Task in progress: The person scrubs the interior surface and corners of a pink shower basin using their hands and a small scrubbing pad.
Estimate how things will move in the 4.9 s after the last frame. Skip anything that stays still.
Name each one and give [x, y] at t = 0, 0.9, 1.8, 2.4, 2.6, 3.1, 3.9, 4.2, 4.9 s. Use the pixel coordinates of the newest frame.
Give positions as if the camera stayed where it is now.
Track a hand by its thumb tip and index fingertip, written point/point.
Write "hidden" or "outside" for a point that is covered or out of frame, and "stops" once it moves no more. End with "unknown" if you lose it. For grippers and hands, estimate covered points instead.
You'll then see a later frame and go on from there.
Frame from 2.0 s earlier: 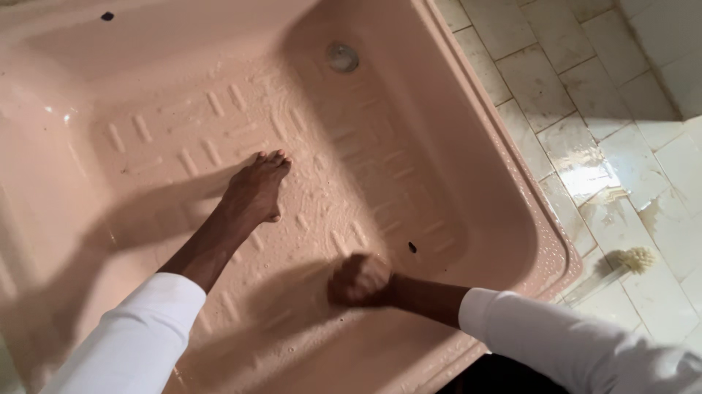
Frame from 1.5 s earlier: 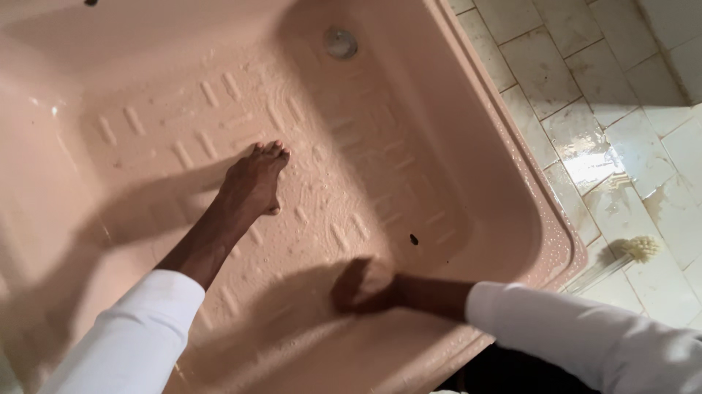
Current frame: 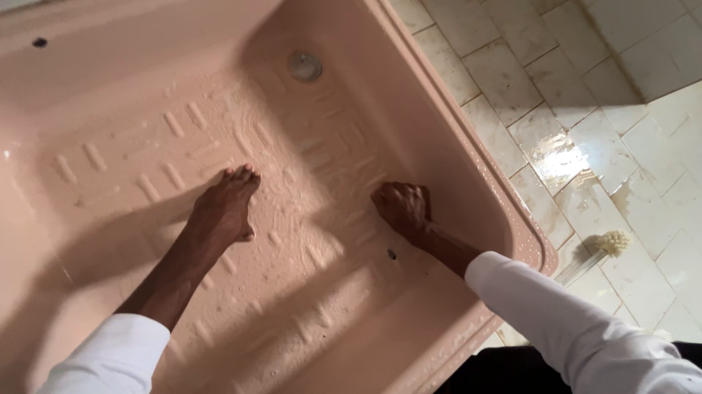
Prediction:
left hand: [248, 236]/[255, 176] [247, 237]/[252, 178] [247, 243]/[251, 180] [245, 238]/[249, 174] [243, 236]/[246, 173] [247, 239]/[251, 173] [262, 199]/[256, 178] [432, 242]/[418, 217] [418, 198]/[398, 177]
right hand: [380, 200]/[387, 208] [387, 228]/[389, 229] [403, 242]/[408, 240] [415, 222]/[422, 224] [401, 238]/[409, 241] [398, 262]/[407, 261] [407, 202]/[417, 204] [424, 216]/[432, 215] [413, 187]/[404, 160]

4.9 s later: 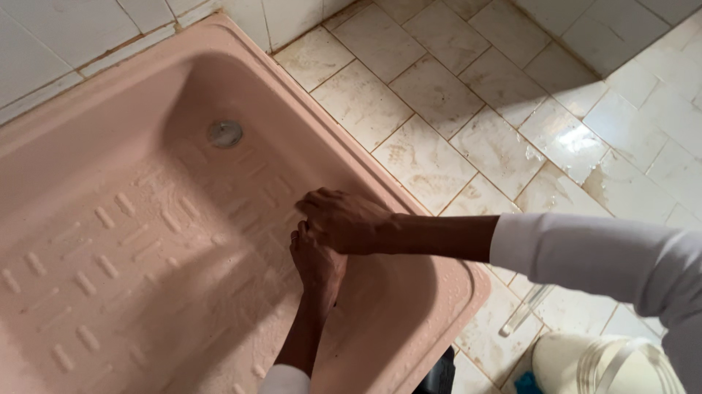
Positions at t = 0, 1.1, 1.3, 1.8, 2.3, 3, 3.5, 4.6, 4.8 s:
small yellow scrubbing pad: hidden [294, 199] [283, 181] [290, 158] [313, 177] [296, 162] [280, 160] hidden hidden
left hand: [342, 238]/[320, 220] [296, 198]/[280, 197] [285, 178]/[275, 187] [293, 157]/[280, 160] [315, 178]/[293, 170] [298, 161]/[278, 161] [272, 159]/[240, 155] [295, 177]/[282, 168] [302, 196]/[291, 177]
right hand: [310, 239]/[301, 210] [298, 188]/[289, 144] [311, 178]/[299, 135] [323, 155]/[301, 113] [324, 148]/[305, 107] [306, 139]/[282, 91] [284, 134]/[262, 87] [293, 115]/[261, 78] [293, 115]/[261, 76]

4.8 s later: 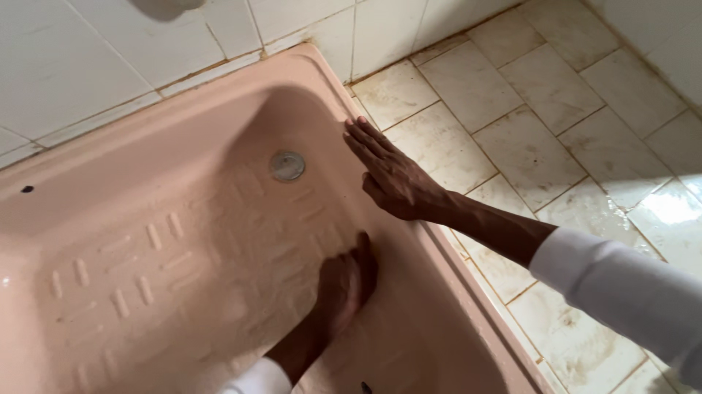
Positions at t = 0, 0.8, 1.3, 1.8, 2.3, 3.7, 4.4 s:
small yellow scrubbing pad: hidden [324, 206] hidden hidden hidden [268, 148] hidden
left hand: [360, 253]/[350, 228] [315, 209]/[310, 208] [274, 141]/[265, 118] [283, 152]/[266, 123] [279, 147]/[266, 133] [258, 153]/[249, 146] [287, 155]/[280, 150]
right hand: [371, 175]/[347, 132] [366, 176]/[340, 131] [360, 181]/[333, 128] [346, 177]/[324, 108] [342, 170]/[319, 103] [340, 167]/[317, 102] [337, 167]/[315, 103]

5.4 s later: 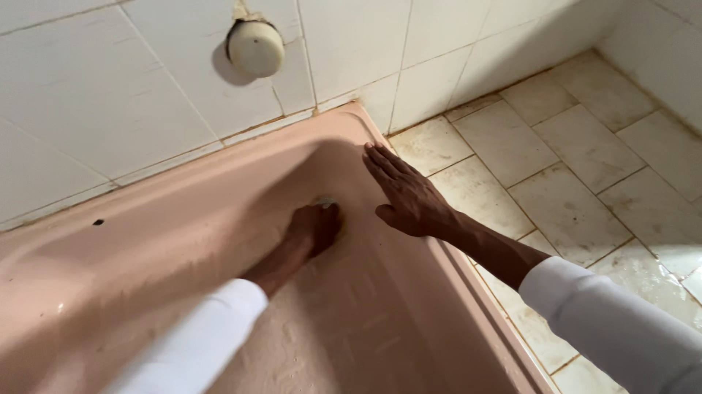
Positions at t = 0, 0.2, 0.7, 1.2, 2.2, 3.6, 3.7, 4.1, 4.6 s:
small yellow scrubbing pad: hidden hidden hidden hidden hidden [383, 243] [355, 211] [355, 206] [336, 176]
left hand: [336, 221]/[328, 221] [297, 201]/[290, 203] [303, 202]/[300, 206] [315, 200]/[314, 198] [311, 195]/[309, 195] [380, 239]/[376, 248] [362, 211]/[360, 220] [354, 202]/[354, 212] [334, 175]/[325, 184]
right hand: [382, 208]/[366, 153] [387, 209]/[370, 153] [383, 210]/[367, 156] [380, 210]/[363, 153] [377, 207]/[360, 152] [380, 185]/[353, 144] [380, 189]/[356, 148] [380, 193]/[356, 151] [376, 200]/[357, 151]

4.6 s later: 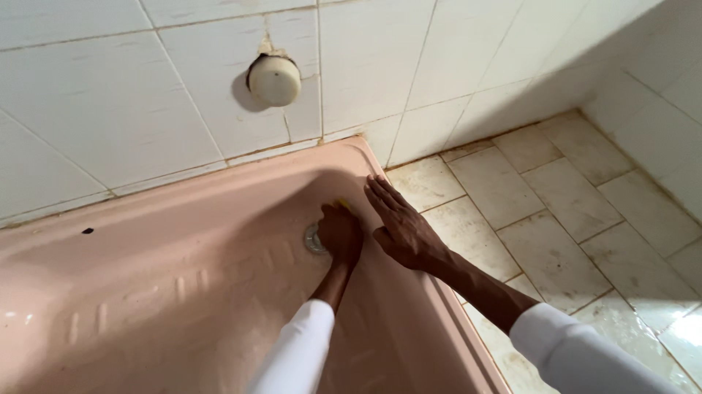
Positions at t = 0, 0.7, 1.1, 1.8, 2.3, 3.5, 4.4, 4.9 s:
small yellow scrubbing pad: [343, 205] hidden hidden hidden hidden hidden [224, 240] [278, 241]
left hand: [341, 204]/[332, 212] [351, 221]/[336, 217] [339, 214]/[330, 216] [367, 251]/[358, 252] [372, 262]/[367, 268] [327, 211]/[325, 206] [230, 240]/[217, 240] [272, 241]/[270, 239]
right hand: [382, 233]/[368, 185] [379, 219]/[371, 174] [395, 235]/[387, 189] [399, 248]/[390, 196] [400, 251]/[388, 199] [400, 257]/[389, 205] [397, 256]/[385, 207] [396, 265]/[383, 212]

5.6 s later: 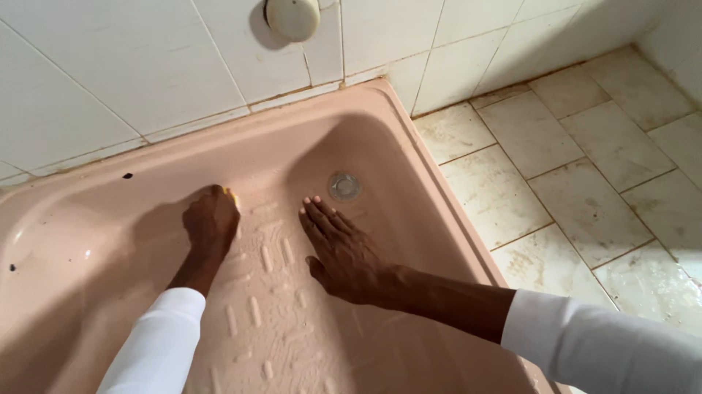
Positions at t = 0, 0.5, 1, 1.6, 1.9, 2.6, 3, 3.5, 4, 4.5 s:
small yellow scrubbing pad: [231, 198] [247, 200] [230, 208] [244, 190] [249, 239] [283, 205] [279, 209] [288, 208] [293, 201] [263, 221]
left hand: [228, 193]/[220, 198] [246, 196]/[234, 205] [229, 202]/[218, 213] [247, 192]/[236, 190] [254, 244]/[248, 228] [282, 210]/[276, 211] [280, 207]/[269, 207] [288, 206]/[276, 208] [297, 206]/[284, 198] [254, 229]/[243, 224]
right hand: [310, 260]/[303, 211] [299, 279]/[295, 232] [331, 301]/[298, 253] [332, 304]/[295, 251] [334, 311]/[306, 251] [350, 266]/[337, 222] [354, 267]/[344, 227] [363, 267]/[352, 227] [378, 259]/[363, 217] [386, 253]/[370, 216]

